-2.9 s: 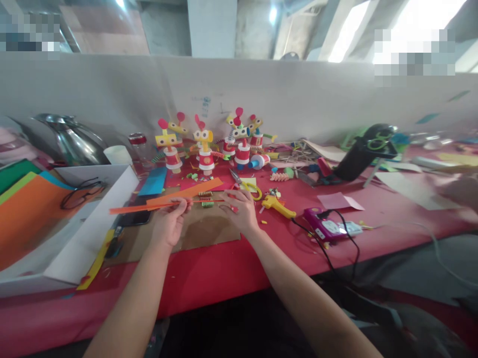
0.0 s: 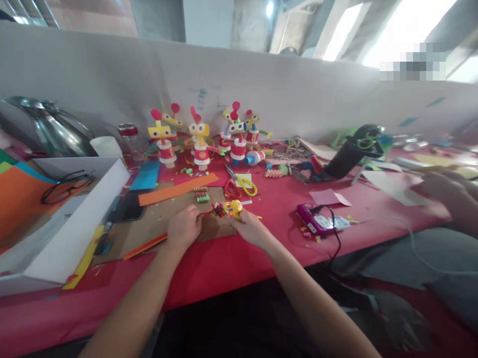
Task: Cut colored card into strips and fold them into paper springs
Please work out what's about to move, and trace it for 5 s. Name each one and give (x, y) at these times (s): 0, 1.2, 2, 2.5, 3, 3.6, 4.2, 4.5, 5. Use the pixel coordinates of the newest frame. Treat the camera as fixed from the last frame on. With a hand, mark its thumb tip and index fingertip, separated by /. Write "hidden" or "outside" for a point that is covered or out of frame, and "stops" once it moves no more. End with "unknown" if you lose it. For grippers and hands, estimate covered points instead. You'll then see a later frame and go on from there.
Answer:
narrow folded orange card strip: (173, 235) (175, 232) (175, 234) (173, 222) (175, 220) (170, 210) (149, 207) (165, 204) (187, 172)
yellow hot glue gun: (232, 209) (239, 201) (248, 191) (275, 200) stops
left hand: (202, 214)/(202, 218) (202, 214)/(203, 216) (205, 215)/(203, 216) (192, 206)/(196, 206) (192, 208)/(199, 207) (192, 209)/(199, 208) (176, 202)/(183, 201) (187, 207)/(194, 204) (198, 200)/(198, 198)
right hand: (228, 216)/(233, 224) (237, 207)/(240, 210) (248, 200)/(251, 199) (253, 201)/(252, 190) (213, 198)/(216, 201) (212, 205)/(209, 203) (224, 197)/(222, 203) (216, 199)/(214, 202) (212, 203)/(208, 206)

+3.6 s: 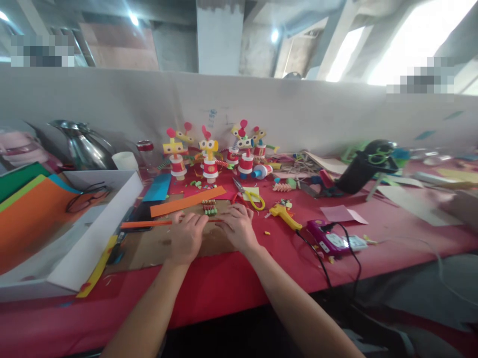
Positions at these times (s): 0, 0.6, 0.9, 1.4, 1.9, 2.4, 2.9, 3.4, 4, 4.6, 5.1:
narrow folded orange card strip: (179, 222) (160, 218) (175, 216) (197, 186) (210, 198) (224, 216) (210, 218) (206, 220) (199, 226) (197, 231) (196, 235)
yellow hot glue gun: (284, 214) (284, 214) (284, 214) (284, 214) (284, 214) (284, 214) (284, 214) (284, 214) (283, 213) (255, 213) (243, 221)
left hand: (200, 222)/(207, 221) (185, 214)/(192, 214) (196, 220)/(202, 217) (206, 213)/(207, 211) (211, 221)/(208, 224) (209, 233)/(205, 239) (204, 225)/(206, 214) (204, 223)/(209, 215) (200, 227)/(203, 221) (202, 229)/(204, 229) (206, 231)/(204, 234)
right hand: (220, 219)/(217, 216) (232, 211)/(230, 217) (224, 213)/(222, 215) (220, 217)/(216, 219) (216, 219)/(215, 232) (229, 209)/(230, 217) (240, 203)/(239, 209) (233, 205)/(235, 212) (283, 219)/(286, 213) (253, 226)/(252, 226) (240, 228)/(244, 236)

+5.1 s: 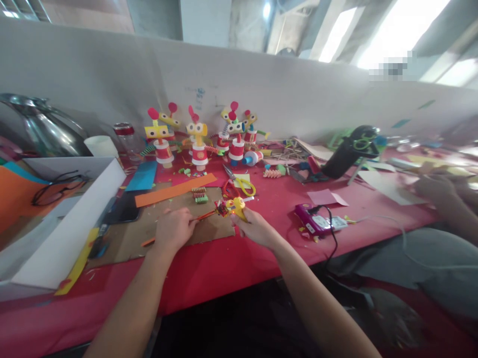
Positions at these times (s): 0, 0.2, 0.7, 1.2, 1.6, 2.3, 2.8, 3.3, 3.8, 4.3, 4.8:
narrow folded orange card strip: (187, 224) (187, 224) (187, 223) (187, 223) (187, 224) (187, 223) (191, 209) (195, 208) (179, 211) (185, 209) (171, 188)
yellow hot glue gun: (235, 207) (234, 207) (242, 201) (249, 196) (238, 204) (249, 195) (272, 202) stops
left hand: (197, 219)/(195, 222) (197, 219)/(195, 221) (196, 219)/(195, 220) (196, 218)/(195, 220) (196, 219)/(196, 221) (196, 218)/(196, 220) (187, 207)/(191, 208) (191, 207)/(195, 209) (180, 209)/(187, 208) (186, 206)/(190, 210) (206, 209)/(204, 208)
right hand: (231, 215)/(235, 222) (230, 215)/(236, 222) (238, 210)/(245, 214) (247, 205)/(251, 208) (233, 213)/(241, 219) (245, 205)/(249, 209) (255, 202)/(256, 189) (226, 193)/(225, 195) (230, 192)/(227, 192) (210, 213)/(210, 214) (209, 210)/(206, 214)

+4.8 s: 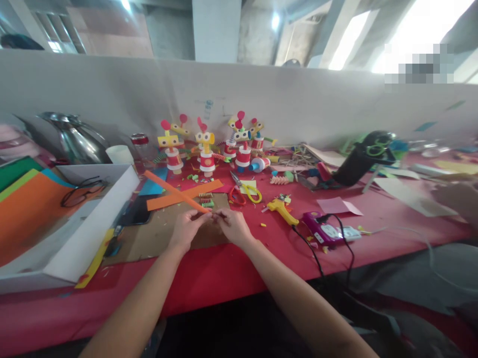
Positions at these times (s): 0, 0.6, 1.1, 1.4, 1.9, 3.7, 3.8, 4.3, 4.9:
narrow folded orange card strip: (179, 194) (156, 202) (176, 205) (181, 205) (204, 185) (195, 211) stops
wide orange card strip: (186, 194) (186, 194) (186, 194) (186, 194) (184, 196) (156, 185) (169, 190) (200, 226) (201, 213)
left hand: (212, 214)/(210, 213) (175, 201)/(172, 202) (197, 205)/(194, 204) (187, 202)/(184, 202) (152, 200)/(155, 198) (155, 189)/(156, 193) (167, 190)/(165, 190) (192, 226)/(196, 212) (173, 213)/(177, 212)
right hand: (214, 215)/(211, 219) (228, 212)/(227, 216) (220, 205)/(212, 204) (216, 212)/(218, 217) (234, 202)/(234, 204) (225, 210)/(222, 207) (223, 209)/(219, 203) (223, 227)/(219, 187) (233, 216)/(229, 216)

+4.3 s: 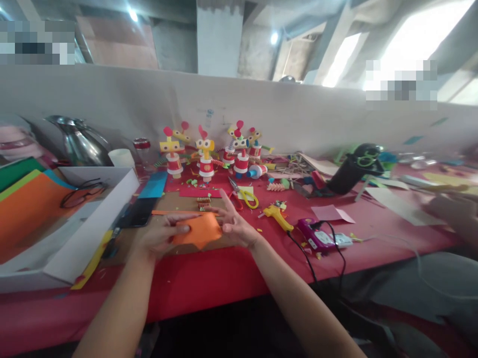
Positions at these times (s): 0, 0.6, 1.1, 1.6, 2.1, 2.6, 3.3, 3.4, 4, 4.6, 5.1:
wide orange card strip: (199, 230) (200, 217) (190, 229) (189, 230) (189, 228) (189, 227) (190, 230) stops
left hand: (190, 229)/(194, 216) (173, 216)/(176, 215) (195, 239)/(201, 238) (208, 230)/(205, 235) (206, 230)/(203, 233) (209, 230)/(199, 235) (210, 231)/(201, 237) (208, 231)/(201, 236) (172, 235)/(165, 245) (156, 238)/(151, 246) (156, 239)/(151, 243)
right hand: (220, 231)/(217, 193) (230, 221)/(226, 221) (223, 232)/(220, 232) (221, 230)/(222, 232) (223, 228)/(227, 229) (228, 228)/(226, 227) (227, 231)/(220, 231) (218, 240)/(213, 237) (213, 249)/(209, 234) stops

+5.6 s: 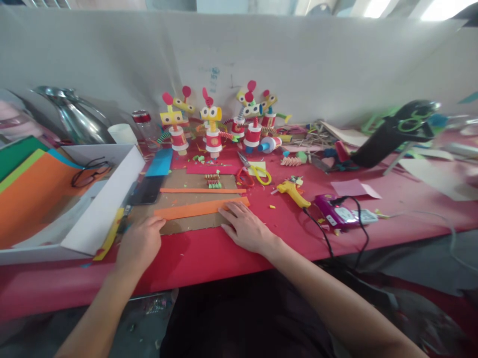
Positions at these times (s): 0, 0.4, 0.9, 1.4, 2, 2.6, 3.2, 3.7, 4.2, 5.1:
left hand: (155, 228)/(167, 222) (182, 233)/(176, 218) (186, 234)/(178, 216) (183, 235)/(183, 217) (186, 232)/(180, 216) (206, 203)/(208, 204) (210, 204)/(214, 205) (214, 209)/(221, 209) (215, 209)/(224, 209) (210, 209)/(215, 209)
right hand: (224, 224)/(219, 210) (224, 224)/(219, 210) (222, 221)/(219, 209) (185, 238)/(190, 217) (236, 219)/(237, 206) (234, 204)/(233, 198) (236, 204)/(231, 203) (248, 207)/(235, 206) (252, 207)/(244, 209) (229, 217)/(221, 205)

